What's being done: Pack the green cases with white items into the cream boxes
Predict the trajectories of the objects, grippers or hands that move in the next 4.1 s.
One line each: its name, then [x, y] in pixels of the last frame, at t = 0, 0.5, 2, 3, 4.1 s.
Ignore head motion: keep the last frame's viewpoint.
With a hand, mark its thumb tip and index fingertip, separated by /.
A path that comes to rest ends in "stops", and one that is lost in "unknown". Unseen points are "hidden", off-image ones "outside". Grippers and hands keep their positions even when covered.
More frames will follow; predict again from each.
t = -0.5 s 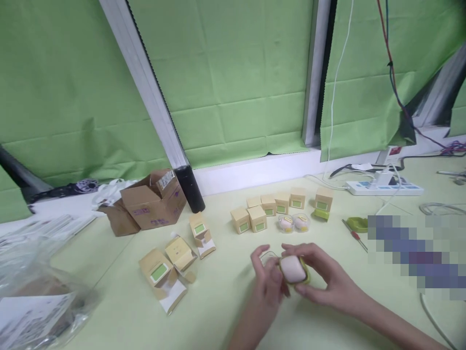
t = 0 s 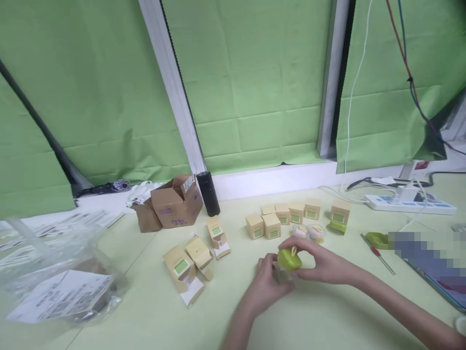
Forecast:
green case: [289, 260] [296, 283] [308, 247] [311, 249] hidden
clear plastic cover: [283, 274] hidden hidden [311, 262] hidden
cream box with green label: [217, 236] [217, 236] [278, 258] [291, 285] [271, 264]
left hand: [292, 290]/[283, 265] [303, 308]/[286, 260] [263, 241]/[271, 236] [286, 270]/[278, 261] [259, 251]/[256, 242]
right hand: [299, 274]/[281, 251] [311, 294]/[283, 276] [304, 256]/[296, 238] [304, 237]/[294, 242] [293, 309]/[286, 301]

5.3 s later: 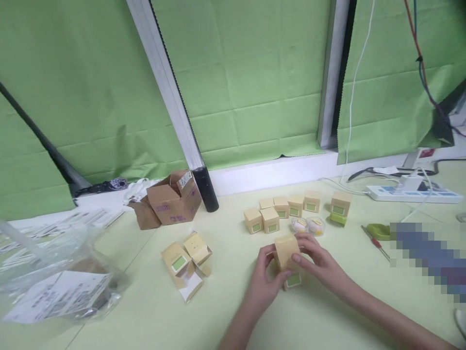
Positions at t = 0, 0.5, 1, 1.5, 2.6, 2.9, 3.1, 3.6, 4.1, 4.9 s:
cream box with green label: [289, 263] [290, 262] [266, 245] [255, 235] stops
green case: [379, 231] [379, 231] [379, 231] [367, 221] [290, 260] [292, 262] [292, 263] [293, 259] [298, 267] [297, 265]
left hand: [290, 270]/[281, 248] [292, 276]/[277, 244] [264, 249]/[260, 234] [234, 241]/[231, 233] [282, 254]/[291, 258] [284, 257]/[296, 262] [284, 257]/[296, 264] [292, 266]/[295, 263] [295, 268]/[300, 272] [290, 262]/[300, 270]
right hand: [295, 255]/[287, 249] [293, 247]/[285, 245] [332, 219]/[324, 213] [356, 217]/[360, 216] [292, 249]/[290, 254] [290, 257]/[288, 262] [290, 258]/[288, 263] [295, 257]/[295, 261] [305, 266]/[306, 271] [300, 265]/[301, 273]

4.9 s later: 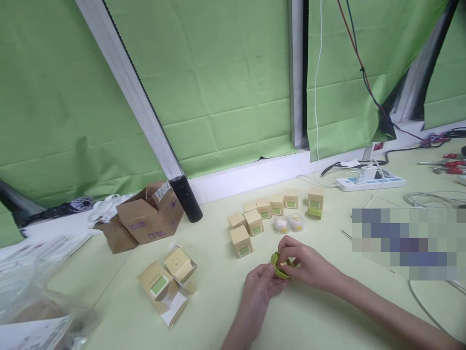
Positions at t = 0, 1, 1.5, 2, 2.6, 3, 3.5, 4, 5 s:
green case: [280, 266] [277, 274] [278, 267] [279, 272] [280, 269] [276, 267] [253, 260] [253, 260] [264, 265]
white rounded item: [280, 225] [280, 225] [280, 225] [280, 225] [280, 225] [280, 225] [283, 229] [286, 234] [280, 255]
left hand: [273, 264]/[283, 270] [279, 272]/[274, 278] [270, 261]/[283, 270] [271, 262]/[283, 272] [281, 272]/[279, 276] [272, 278]/[265, 278] [243, 251]/[257, 253] [245, 255]/[254, 255] [255, 254]/[269, 254]
right hand: [283, 266]/[285, 273] [281, 272]/[278, 273] [285, 268]/[285, 277] [282, 268]/[284, 278] [279, 265]/[281, 273] [275, 283]/[278, 259] [277, 238]/[267, 220] [287, 227]/[274, 231] [279, 267]/[271, 250]

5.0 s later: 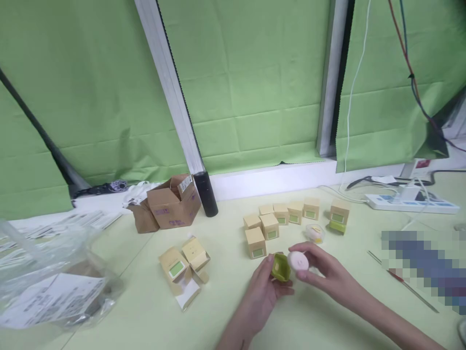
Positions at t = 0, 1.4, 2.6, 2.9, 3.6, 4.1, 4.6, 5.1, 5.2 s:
green case: [281, 267] [287, 279] [282, 275] [281, 278] [280, 276] [282, 280] [291, 280] [301, 280] [311, 260]
white rounded item: [299, 262] [297, 283] [290, 287] [286, 282] [290, 283] [286, 283] [285, 283] [290, 282] [299, 261]
left hand: [272, 255]/[286, 258] [291, 273]/[304, 271] [289, 271]/[289, 268] [294, 277]/[292, 277] [289, 270]/[287, 271] [296, 277]/[291, 277] [290, 270]/[287, 277] [278, 265]/[283, 265] [288, 271]/[285, 262]
right hand: [298, 273]/[289, 254] [297, 294]/[283, 285] [295, 298]/[297, 288] [296, 294]/[304, 292] [304, 290]/[293, 282] [306, 290]/[303, 291] [301, 290]/[297, 287] [297, 291]/[288, 266] [299, 272]/[294, 250]

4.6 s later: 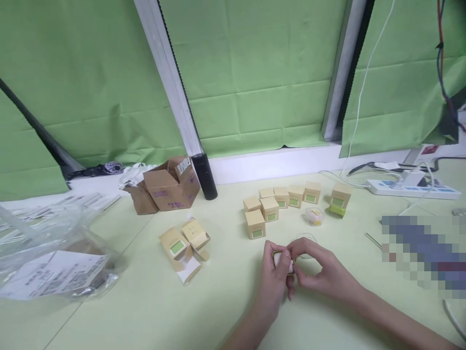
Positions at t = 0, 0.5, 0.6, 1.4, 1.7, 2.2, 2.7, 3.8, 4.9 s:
green case: [289, 259] [299, 259] [311, 241] [303, 245] [302, 248] [301, 244] [314, 220] hidden hidden
white rounded item: [284, 262] [288, 261] [298, 241] hidden hidden hidden hidden hidden hidden
clear plastic cover: [307, 241] [307, 241] hidden hidden hidden [295, 254] [302, 225] hidden hidden
cream box with green label: [195, 235] [195, 235] [195, 235] [195, 235] [195, 235] [226, 222] [318, 286] [288, 254] [281, 240]
left hand: [289, 249]/[285, 256] [278, 245]/[282, 245] [287, 250]/[283, 242] [311, 265]/[297, 246] [234, 226]/[228, 213] [227, 227]/[216, 207] [312, 298]/[299, 250] [282, 238]/[283, 225] [272, 230]/[279, 224]
right hand: [299, 268]/[296, 265] [295, 268]/[287, 246] [298, 251]/[294, 231] [303, 254]/[296, 241] [301, 260]/[292, 241] [303, 256]/[294, 237] [310, 220]/[303, 224] [304, 240]/[297, 223] [295, 276]/[278, 267]

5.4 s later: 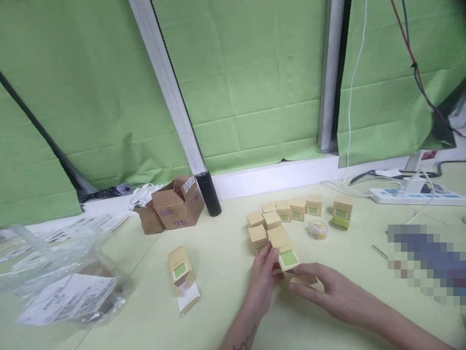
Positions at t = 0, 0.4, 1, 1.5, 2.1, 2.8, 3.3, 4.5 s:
cream box with green label: [286, 258] [294, 264] [300, 270] [300, 273] [234, 242] stops
white rounded item: [317, 229] [317, 229] [317, 229] [317, 229] [317, 228] [291, 269] [290, 274] [316, 260]
clear plastic cover: [317, 230] [317, 230] [317, 230] [317, 230] [317, 229] [287, 271] [293, 276] [286, 279]
green case: [341, 223] [341, 223] [341, 223] [341, 223] [341, 223] [341, 223] [341, 223] [274, 245]
left hand: [279, 248]/[283, 238] [286, 254]/[284, 237] [295, 284]/[295, 252] [297, 288]/[294, 252] [232, 248]/[227, 232] [296, 287]/[289, 262] [292, 298]/[293, 245] [282, 251]/[269, 239]
right hand: [302, 287]/[286, 281] [300, 281]/[298, 252] [304, 263]/[295, 248] [296, 254]/[289, 251] [317, 232]/[317, 212] [296, 281]/[290, 267] [290, 258]/[287, 273] [306, 246]/[300, 250]

